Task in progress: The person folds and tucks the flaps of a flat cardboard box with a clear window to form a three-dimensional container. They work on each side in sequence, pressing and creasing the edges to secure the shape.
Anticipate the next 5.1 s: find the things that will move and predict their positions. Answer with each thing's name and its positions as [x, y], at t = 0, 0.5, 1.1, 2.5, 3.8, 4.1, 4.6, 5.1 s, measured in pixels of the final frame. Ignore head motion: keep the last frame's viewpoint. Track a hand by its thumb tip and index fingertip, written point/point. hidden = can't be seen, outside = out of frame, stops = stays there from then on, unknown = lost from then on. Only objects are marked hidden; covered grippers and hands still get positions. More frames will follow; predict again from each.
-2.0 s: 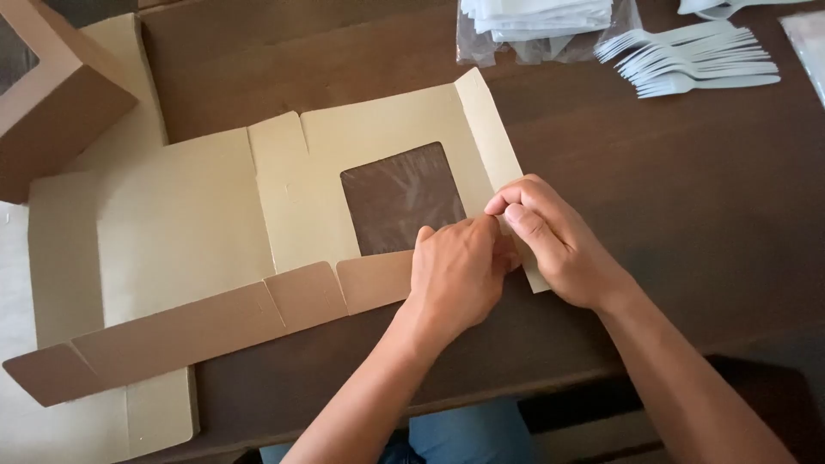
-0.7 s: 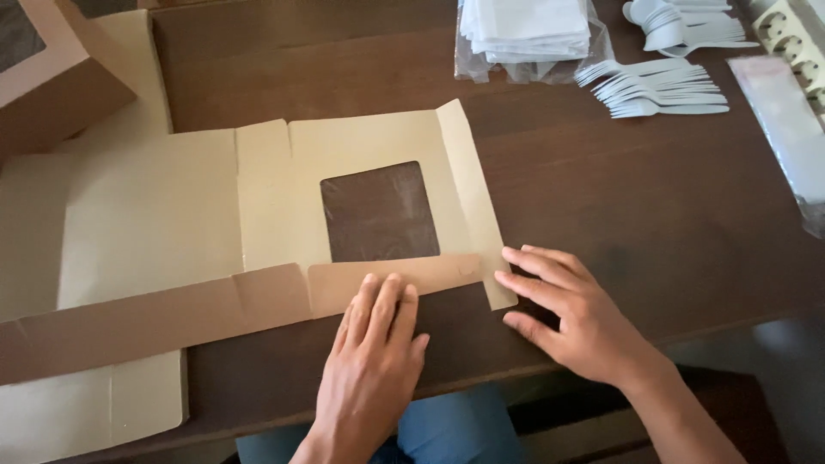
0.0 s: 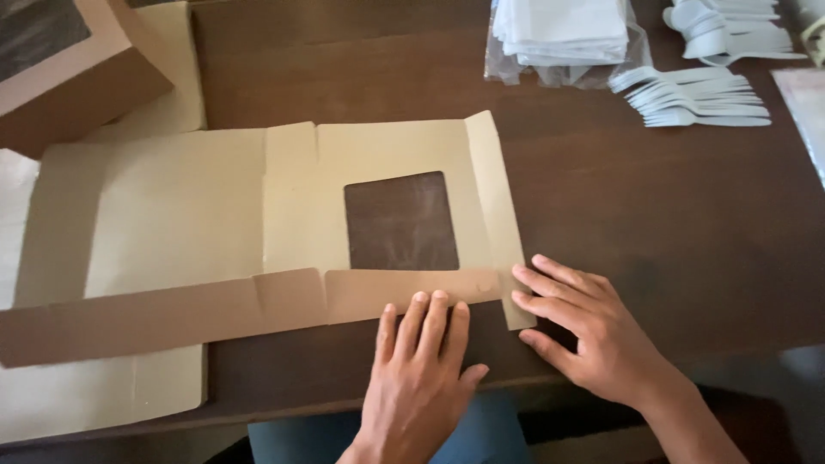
left hand: [480, 373]/[462, 310] [521, 334]/[501, 283] [521, 316]/[503, 284] [503, 268]/[500, 265] [492, 322]/[508, 273] [490, 317]/[510, 275] [481, 313]/[509, 273] [484, 313]/[510, 274]
right hand: [523, 336]/[514, 299] [533, 332]/[529, 271] [538, 313]/[526, 290] [523, 276]/[515, 256] [526, 278]/[513, 251] [523, 274]/[510, 251] [517, 286]/[511, 260] [520, 289]/[523, 262]

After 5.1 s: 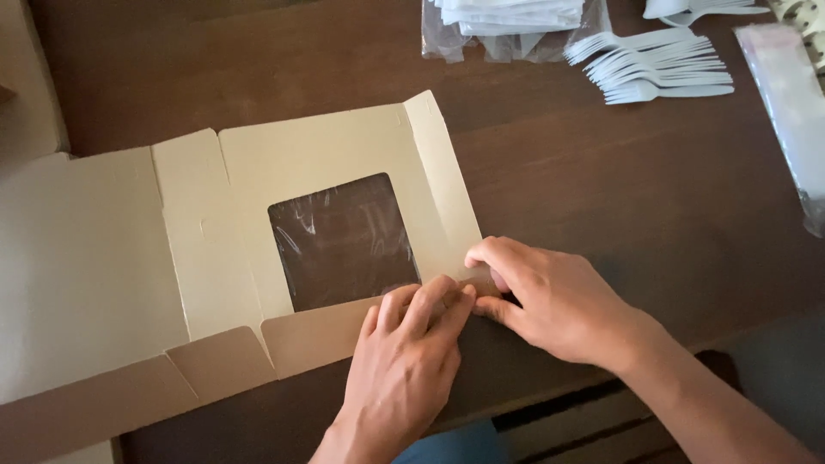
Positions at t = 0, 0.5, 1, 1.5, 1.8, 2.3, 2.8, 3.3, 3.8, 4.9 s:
flat cardboard box with clear window: [174, 281] [175, 281] [173, 285] [173, 284] [173, 283] [172, 286] [171, 284] [171, 288] [147, 308] hidden
left hand: [443, 340]/[468, 294] [443, 330]/[468, 291] [438, 334]/[465, 295] [445, 341]/[465, 297] [445, 339]/[465, 297] [446, 342]/[464, 300] [446, 345]/[464, 299] [443, 341]/[463, 303] [431, 362]/[467, 329] unknown
right hand: [481, 304]/[482, 273] [484, 303]/[483, 272] [501, 295]/[491, 274] [471, 308]/[495, 266] [473, 305]/[497, 266] [502, 300]/[500, 274] [470, 306]/[506, 270] [498, 296]/[511, 273] [519, 298]/[510, 279] unknown

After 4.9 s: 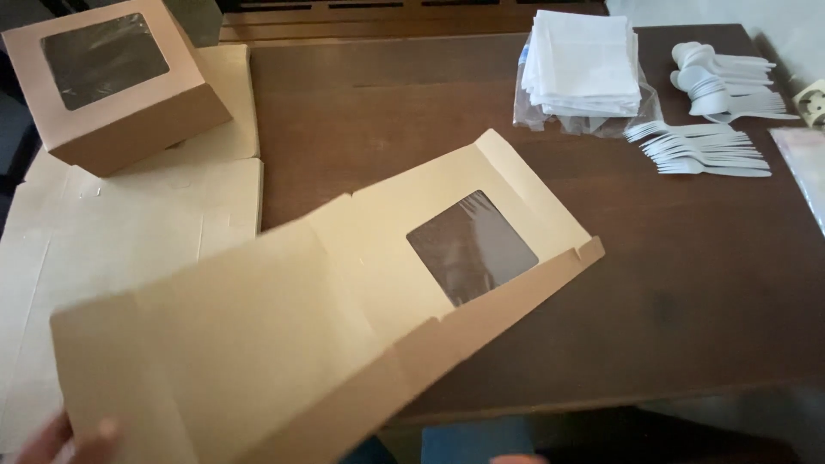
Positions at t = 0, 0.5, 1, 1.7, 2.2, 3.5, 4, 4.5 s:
flat cardboard box with clear window: hidden hidden [486, 307] [581, 319] [540, 328] [478, 336] stops

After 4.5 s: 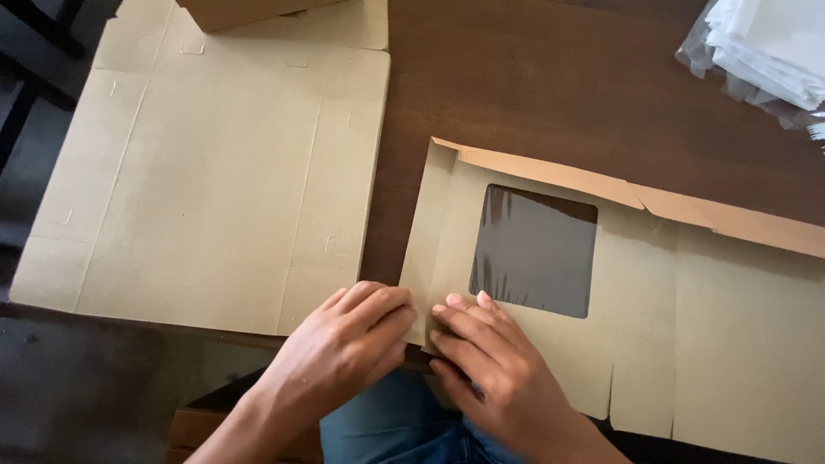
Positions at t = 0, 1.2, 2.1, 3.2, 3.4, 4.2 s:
left hand: [394, 328]/[405, 325] [420, 302]/[402, 301] [419, 301]/[419, 292] [424, 302]/[422, 285] [421, 299]/[426, 292] [426, 303]/[420, 286]
right hand: [435, 361]/[431, 336] [426, 293]/[433, 296] [438, 274]/[443, 278] [462, 262]/[448, 266] [458, 265]/[447, 268] [435, 281]/[439, 282]

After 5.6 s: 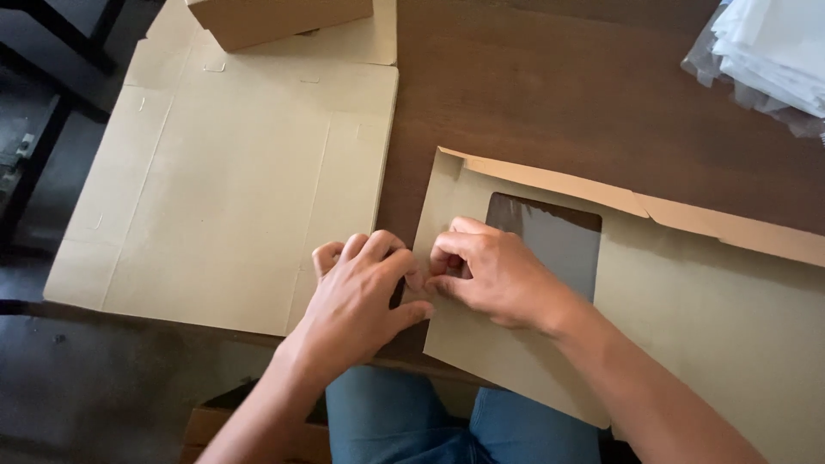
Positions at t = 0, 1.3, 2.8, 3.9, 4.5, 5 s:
flat cardboard box with clear window: [683, 339] [677, 328] [679, 325] [674, 322] [674, 327] [692, 321]
left hand: [425, 315]/[411, 292] [432, 317]/[405, 292] [426, 318]/[408, 295] [436, 331]/[404, 291] [414, 313]/[404, 291] [408, 292]/[413, 307]
right hand: [429, 283]/[442, 281] [434, 285]/[446, 280] [434, 286]/[445, 278] [431, 284]/[445, 277] [478, 293]/[481, 291] [642, 414]/[630, 373]

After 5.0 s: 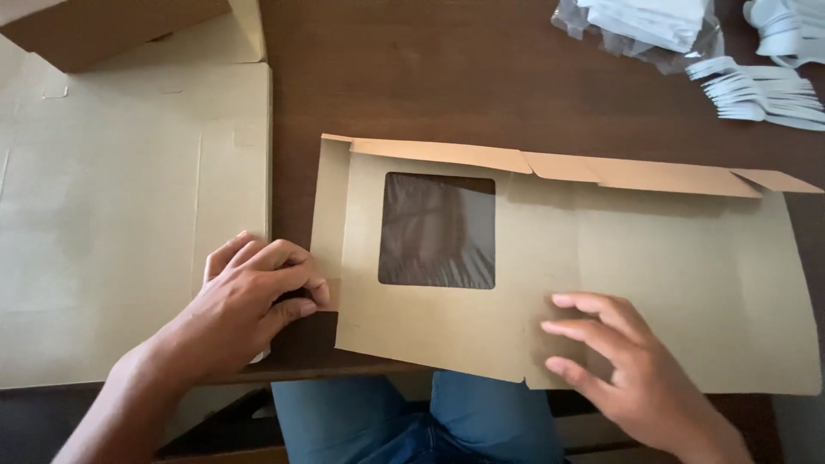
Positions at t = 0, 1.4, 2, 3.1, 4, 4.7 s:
flat cardboard box with clear window: [580, 271] [578, 279] [573, 283] [572, 278] [570, 280] [566, 283]
left hand: [309, 299]/[318, 313] [396, 379]/[391, 314] [400, 356]/[386, 339] [399, 302]/[387, 306] [398, 305]/[390, 285] [440, 372]/[409, 314]
right hand: [555, 367]/[543, 330] [507, 384]/[504, 326] [522, 363]/[506, 331] [508, 326]/[496, 271] [483, 332]/[440, 304] [438, 385]/[417, 316]

